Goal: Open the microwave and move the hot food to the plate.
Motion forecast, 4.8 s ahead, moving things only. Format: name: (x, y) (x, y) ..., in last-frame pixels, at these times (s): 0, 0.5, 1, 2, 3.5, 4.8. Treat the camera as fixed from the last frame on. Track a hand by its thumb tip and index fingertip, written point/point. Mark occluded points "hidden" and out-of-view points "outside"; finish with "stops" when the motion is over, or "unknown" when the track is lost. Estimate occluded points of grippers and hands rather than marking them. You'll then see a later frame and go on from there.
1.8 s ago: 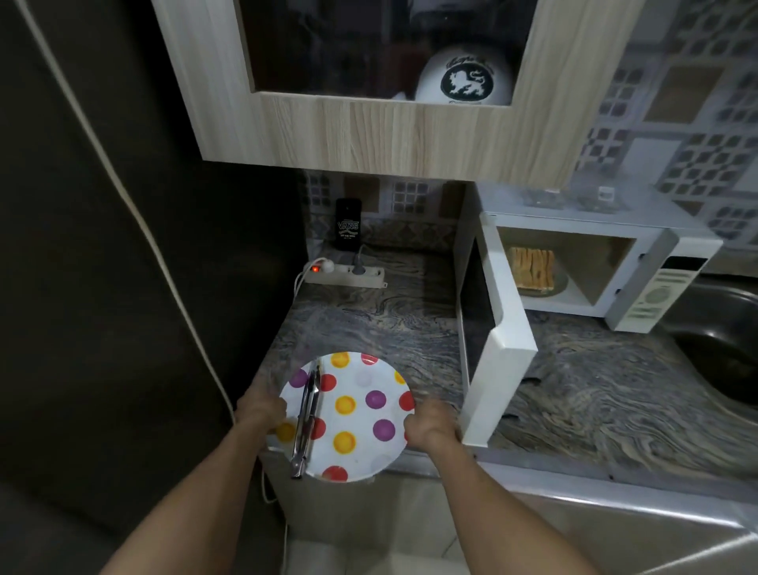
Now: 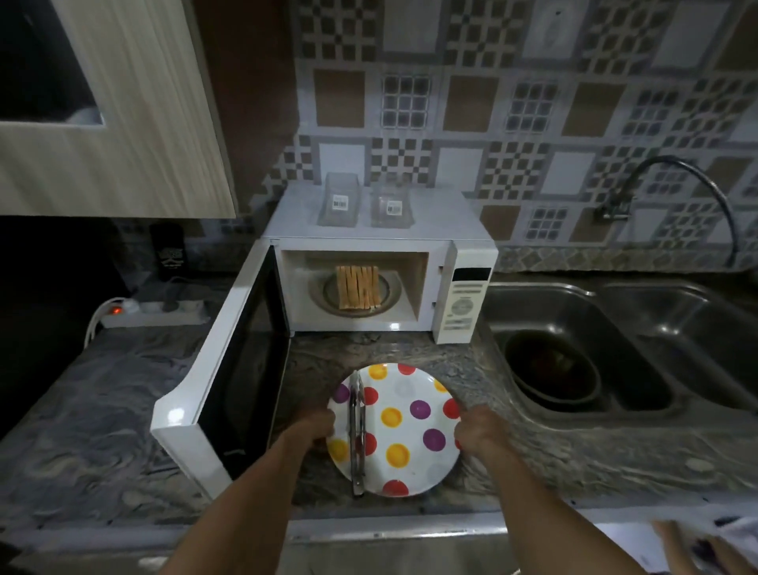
white polka-dot plate: (394, 429) (380, 408) (371, 397) stops
metal tongs: (356, 432) (356, 432) (348, 421) (372, 367) (394, 317) (372, 301)
right hand: (462, 429)/(462, 427) (436, 401)/(438, 402) (384, 394)/(398, 385) (368, 355)/(366, 380) (392, 324)/(415, 334) (372, 305)/(381, 305)

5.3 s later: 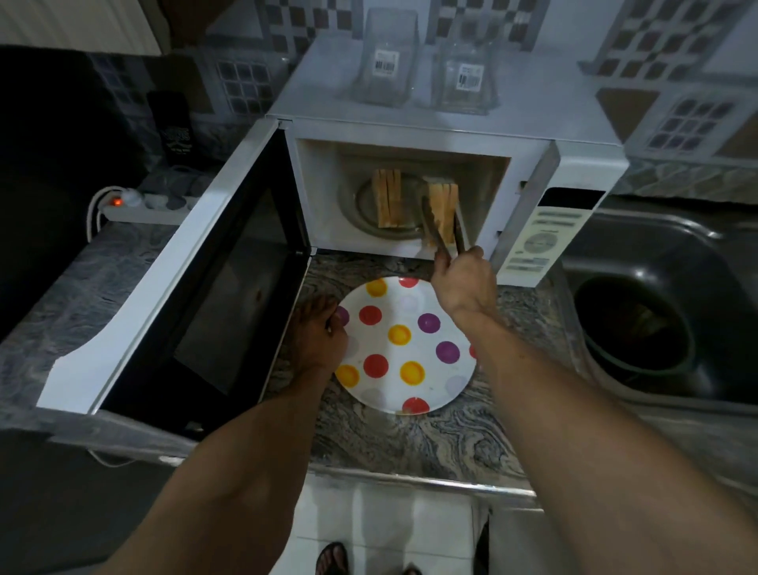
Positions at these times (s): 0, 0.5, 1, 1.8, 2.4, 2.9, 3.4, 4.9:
metal tongs: (445, 239) (454, 341) (450, 347) (397, 218) (393, 223) (397, 318) (419, 348) (430, 332)
bunch of bread slices: (442, 211) (448, 314) (448, 327) (441, 328) stops
bunch of bread slices: (387, 198) (387, 198) (387, 198) (387, 198) (390, 200) (390, 285) (408, 320) (411, 335)
left hand: (333, 318)/(336, 305) (327, 317)/(333, 303) (327, 317)/(332, 299) (331, 318)/(331, 303) (329, 320)/(331, 303) (329, 319)/(333, 302) (330, 320)/(331, 302) (429, 255)/(428, 270)
right hand: (443, 248)/(462, 260) (457, 360)/(484, 358) (456, 372)/(489, 370) (384, 231)/(406, 232) (392, 233)/(403, 239) (400, 333)/(429, 334) (419, 374)/(453, 370) (383, 284)/(408, 304)

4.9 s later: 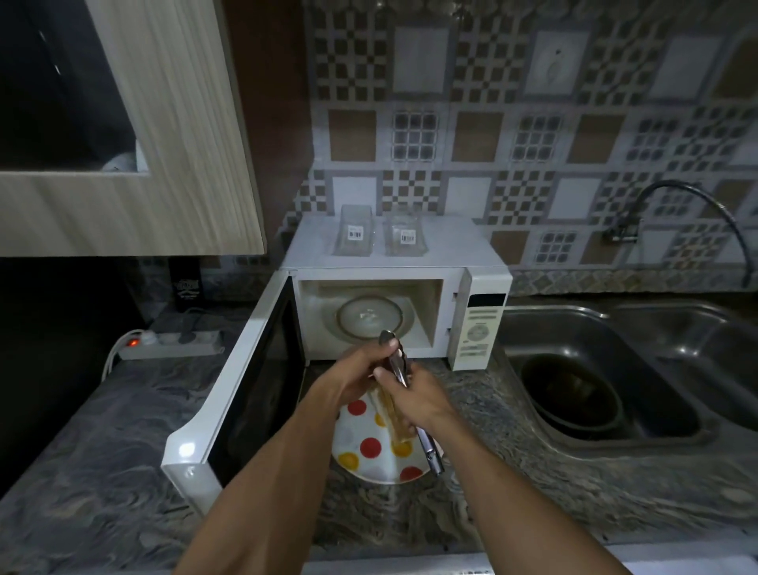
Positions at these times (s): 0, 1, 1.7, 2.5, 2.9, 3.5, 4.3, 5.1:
white polka-dot plate: (381, 436) (381, 436) (388, 428) (399, 468) outside outside (131, 496) (152, 470)
metal tongs: (411, 401) (363, 427) (80, 474) stops
left hand: (401, 345)/(402, 358) (370, 408)/(352, 412) (333, 418)/(315, 415) (325, 450)/(312, 451) outside outside (20, 498)/(14, 501) (79, 440)/(66, 435)
right hand: (374, 366)/(392, 382) (371, 445)/(374, 442) (435, 392)/(442, 402) (453, 432)/(457, 439) (446, 543)/(455, 550) outside (175, 441)/(181, 467) (183, 437)/(198, 445)

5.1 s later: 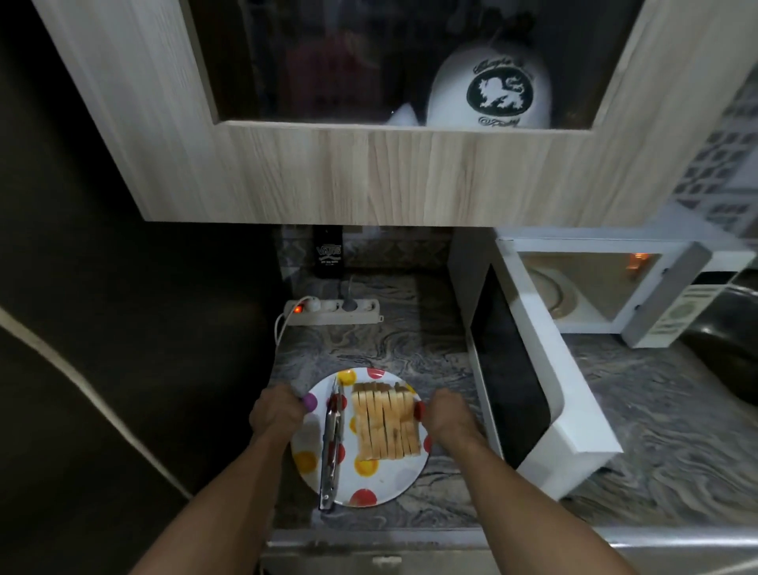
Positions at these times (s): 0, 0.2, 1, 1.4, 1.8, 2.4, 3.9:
white polka-dot plate: (361, 436) (331, 426) stops
white microwave door with dark window: (527, 362) (527, 362) (548, 378) (583, 359) (597, 339) (596, 314) (556, 295)
left hand: (305, 406)/(285, 401) (348, 358)/(336, 346) (548, 325)/(571, 282) (592, 315)/(594, 270) (602, 297)/(597, 256) (624, 314)/(622, 268) (679, 297)/(647, 301)
right hand: (422, 409)/(430, 416) (430, 380)/(433, 365) (599, 408)/(638, 343) (699, 389)/(717, 326) (712, 340)/(720, 288) (702, 294)/(706, 252) (677, 274)/(673, 234)

